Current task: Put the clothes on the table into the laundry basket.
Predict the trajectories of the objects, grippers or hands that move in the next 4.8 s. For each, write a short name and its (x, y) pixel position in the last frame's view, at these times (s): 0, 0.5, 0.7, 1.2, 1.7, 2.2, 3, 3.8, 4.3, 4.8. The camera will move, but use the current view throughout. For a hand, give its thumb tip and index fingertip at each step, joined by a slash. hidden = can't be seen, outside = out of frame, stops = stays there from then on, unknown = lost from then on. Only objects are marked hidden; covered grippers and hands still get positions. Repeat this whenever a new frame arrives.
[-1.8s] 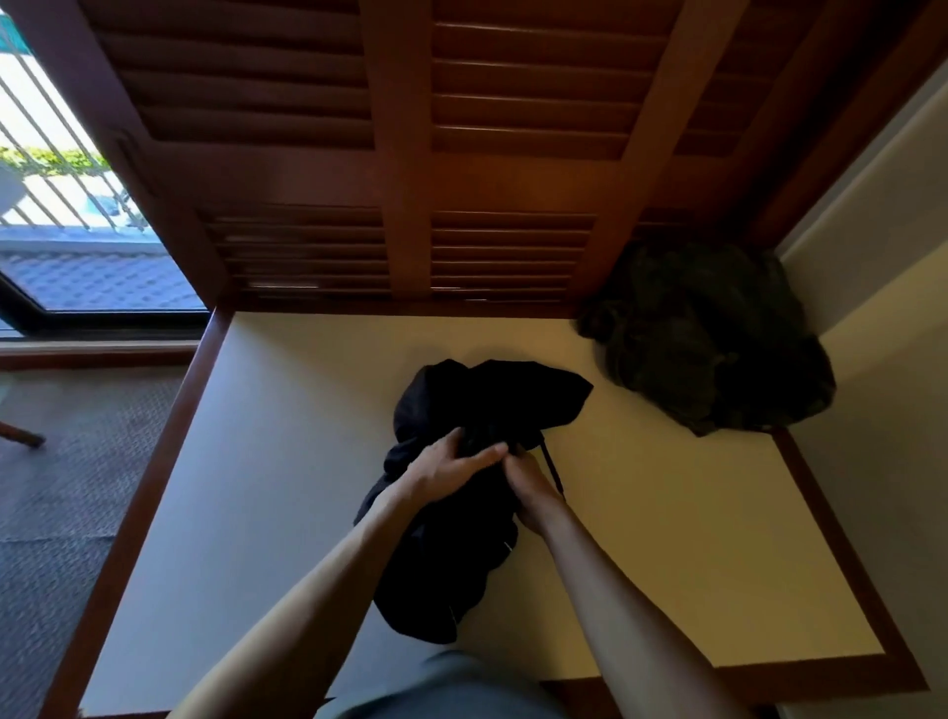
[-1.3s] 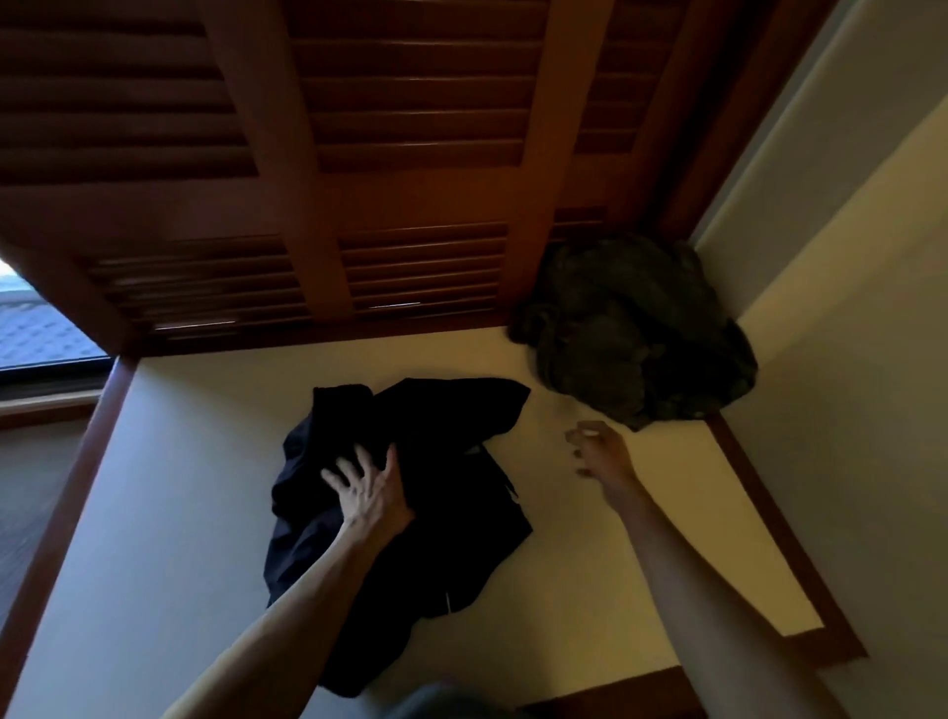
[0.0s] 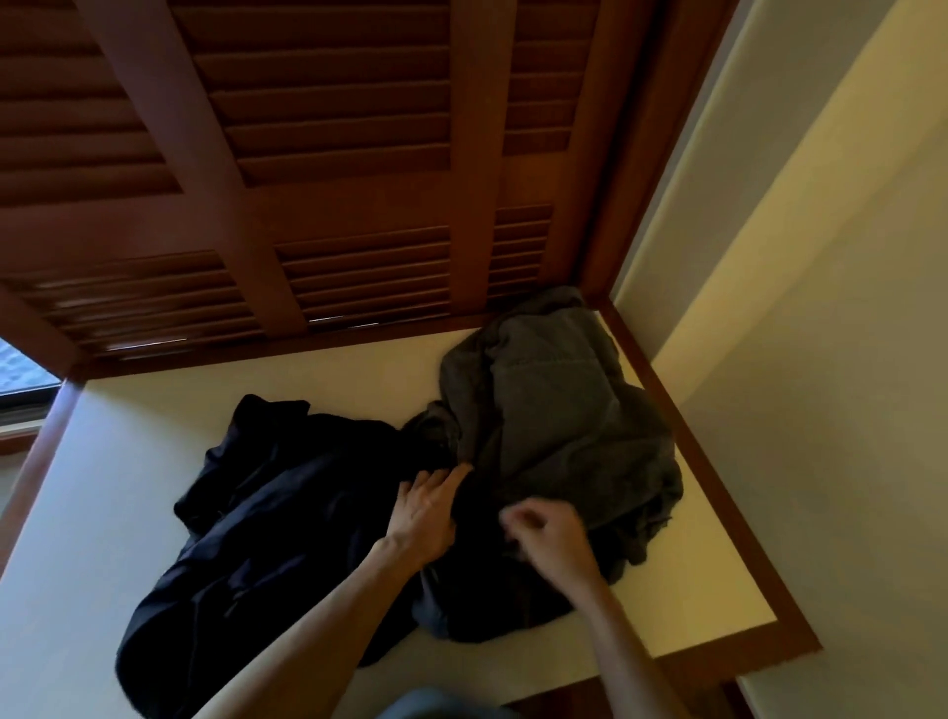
grey denim jacket: (548, 460) (509, 508) (500, 518) (530, 471) (497, 510) (504, 498) (499, 521) (553, 411) (515, 517) (496, 533)
left hand: (449, 523)/(468, 463) (426, 551)/(452, 516) (448, 516)/(459, 488) (513, 431)/(532, 380) (467, 476)/(494, 454) (465, 512)/(426, 453) (488, 469)/(421, 412) (571, 364)/(554, 325) (486, 482)/(476, 509) (434, 528)/(426, 493)
right hand: (503, 518)/(503, 528) (574, 495)/(575, 494) (553, 464)/(547, 451) (654, 356)/(634, 326) (454, 546)/(520, 459) (503, 476)/(515, 454) (559, 463)/(587, 484) (632, 390)/(625, 377) (569, 540)/(575, 492) (427, 520)/(475, 445)

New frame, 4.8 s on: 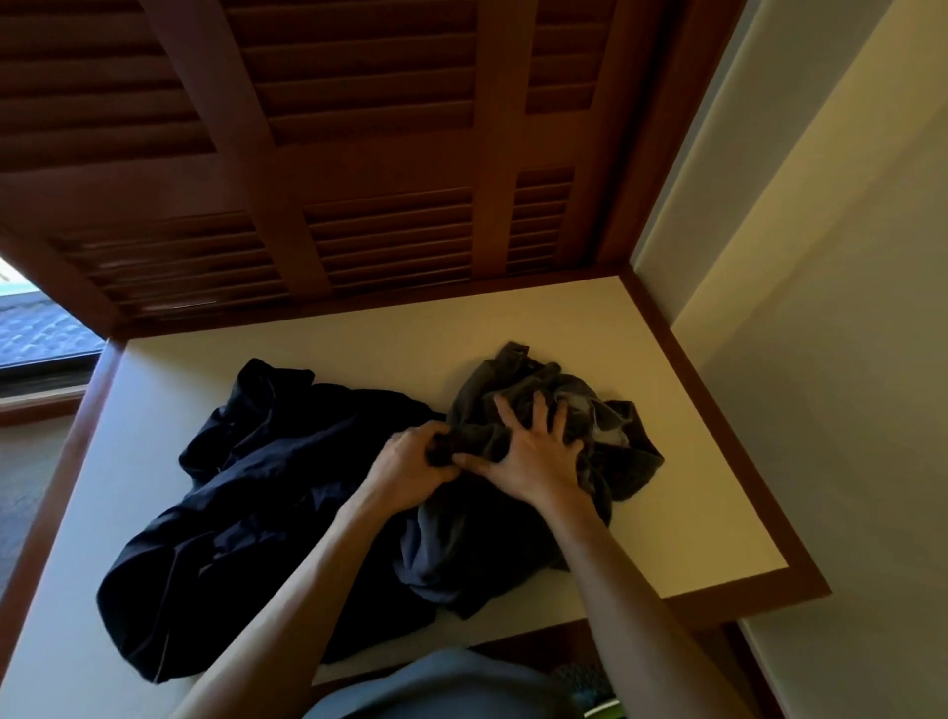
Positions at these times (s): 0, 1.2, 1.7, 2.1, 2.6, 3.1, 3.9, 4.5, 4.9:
black jacket with white piping: (267, 519) (283, 497) (293, 483) (304, 498) (294, 514) (294, 550) (286, 564) (309, 515) (329, 474)
grey denim jacket: (518, 474) (507, 440) (507, 440) (507, 440) (514, 444) (529, 470) (536, 483) (496, 504) (520, 552)
left hand: (460, 467)/(452, 438) (352, 424)/(339, 414) (355, 426)/(331, 364) (369, 414)/(353, 390) (406, 430)/(382, 411) (397, 454)/(372, 439) (391, 465)/(363, 451) (379, 399)/(364, 395) (405, 382)/(396, 363)
right hand: (455, 457)/(498, 394) (435, 422)/(476, 397) (435, 418)/(476, 396) (443, 421)/(474, 403) (452, 422)/(470, 419) (434, 470)/(473, 429) (475, 471)/(478, 438) (515, 420)/(518, 438) (598, 455)/(606, 498)

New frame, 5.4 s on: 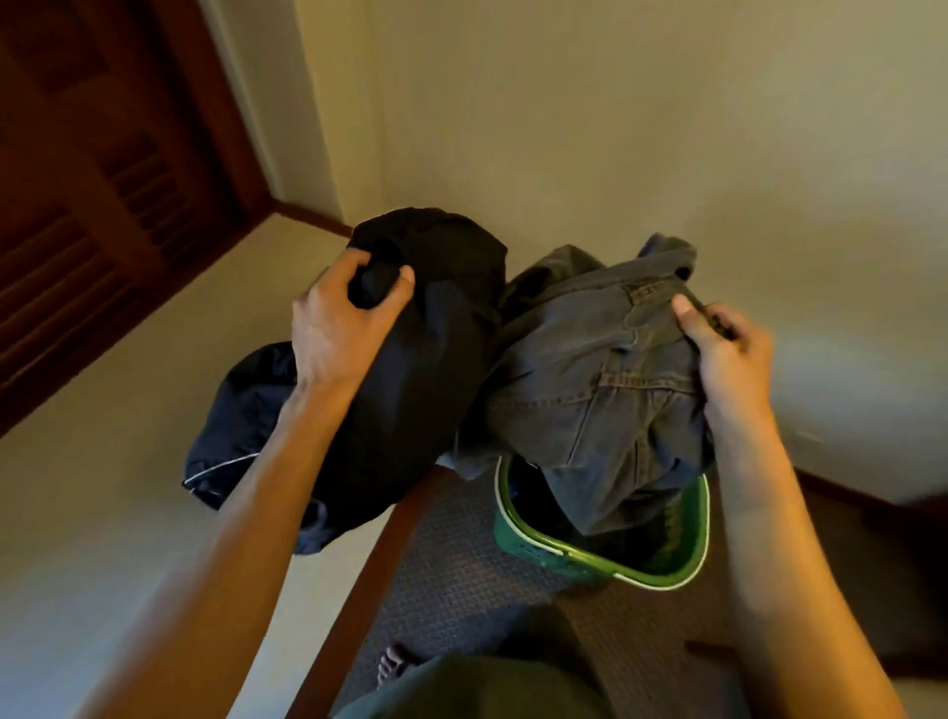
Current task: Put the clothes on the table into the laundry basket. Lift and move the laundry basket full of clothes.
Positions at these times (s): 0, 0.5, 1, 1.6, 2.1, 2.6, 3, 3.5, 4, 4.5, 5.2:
black jacket with white piping: (378, 385) (575, 362) (708, 346) (624, 488) (624, 488) (609, 474) (579, 506) (572, 508) (585, 507) (579, 503) (576, 491)
grey denim jacket: (592, 385) (713, 430) (685, 515) hidden hidden hidden hidden hidden hidden hidden hidden
left hand: (406, 271)/(380, 267) (653, 249)/(617, 249) (791, 234)/(768, 246) (626, 429)/(613, 433) (649, 493)/(624, 458) (593, 526)/(600, 453) (563, 513)/(570, 464) (560, 514)/(565, 479) (578, 517)/(577, 469) (563, 502)/(573, 466) (564, 485)/(564, 465)
right hand: (678, 297)/(677, 325) (741, 397)/(742, 412) (778, 445)/(775, 461) (745, 486)/(745, 499) (680, 488)/(691, 493) (622, 533)/(629, 463) (602, 520)/(596, 502) (593, 527)/(588, 519) (576, 496)/(577, 470) (574, 486)/(578, 469) (592, 509)/(581, 483)

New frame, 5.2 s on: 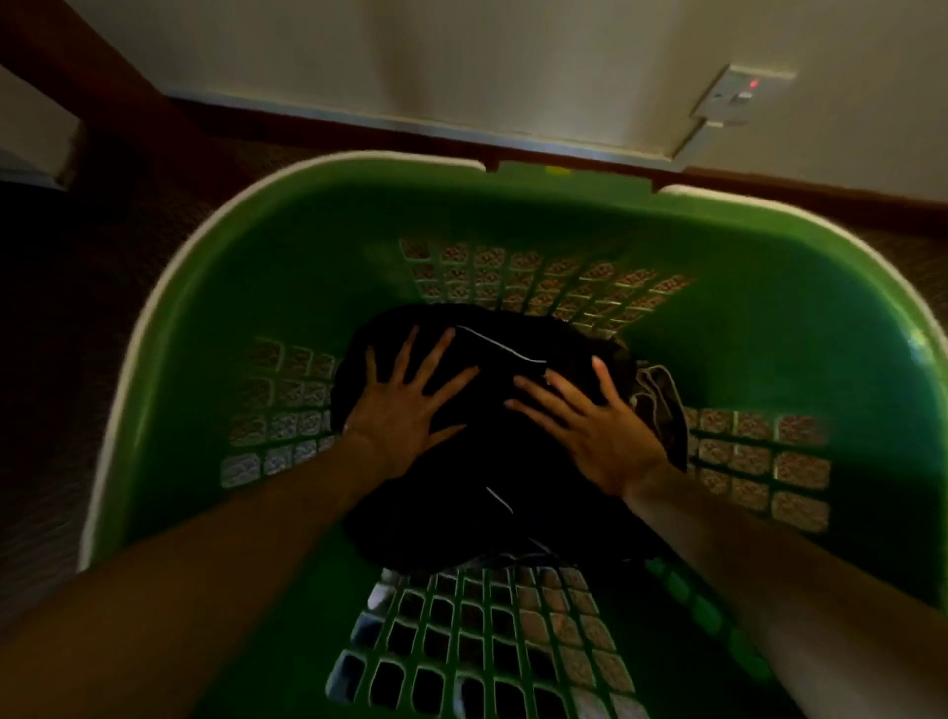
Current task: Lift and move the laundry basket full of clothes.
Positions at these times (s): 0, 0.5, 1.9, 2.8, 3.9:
green laundry basket: (518, 452) (518, 452) outside hidden hidden
left hand: (468, 419)/(471, 357) (449, 410)/(466, 362) (93, 434)/(66, 404) unknown
right hand: (551, 442)/(517, 393) (541, 455)/(514, 396) outside unknown

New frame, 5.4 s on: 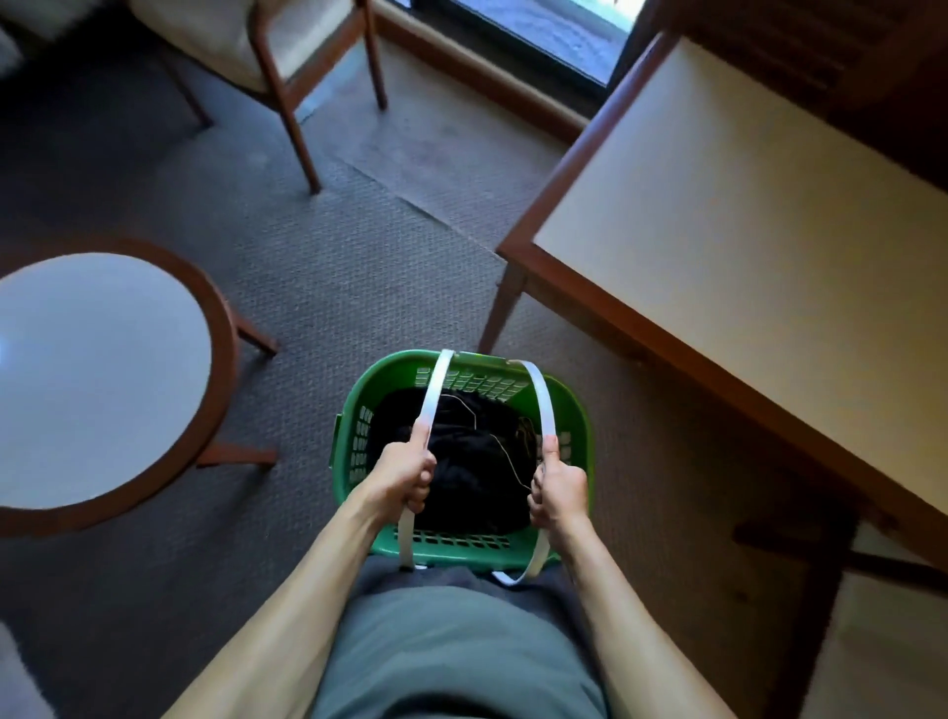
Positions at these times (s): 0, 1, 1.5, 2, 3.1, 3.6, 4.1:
green laundry basket: (464, 463) (327, 233) (335, 102) (452, 42) (500, 55) (498, 81) (486, 144)
left hand: (425, 421)/(415, 463) (284, 192)/(283, 228) (317, 49)/(305, 75) outside/(441, 7) (548, 57)/(524, 31) (540, 55)/(540, 62) (532, 99)/(556, 92)
right hand: (549, 434)/(549, 483) (396, 195)/(396, 225) (419, 96)/(407, 118) (525, 66)/(505, 80) (505, 103)/(480, 76) (490, 125)/(492, 143) (459, 194)/(456, 226)

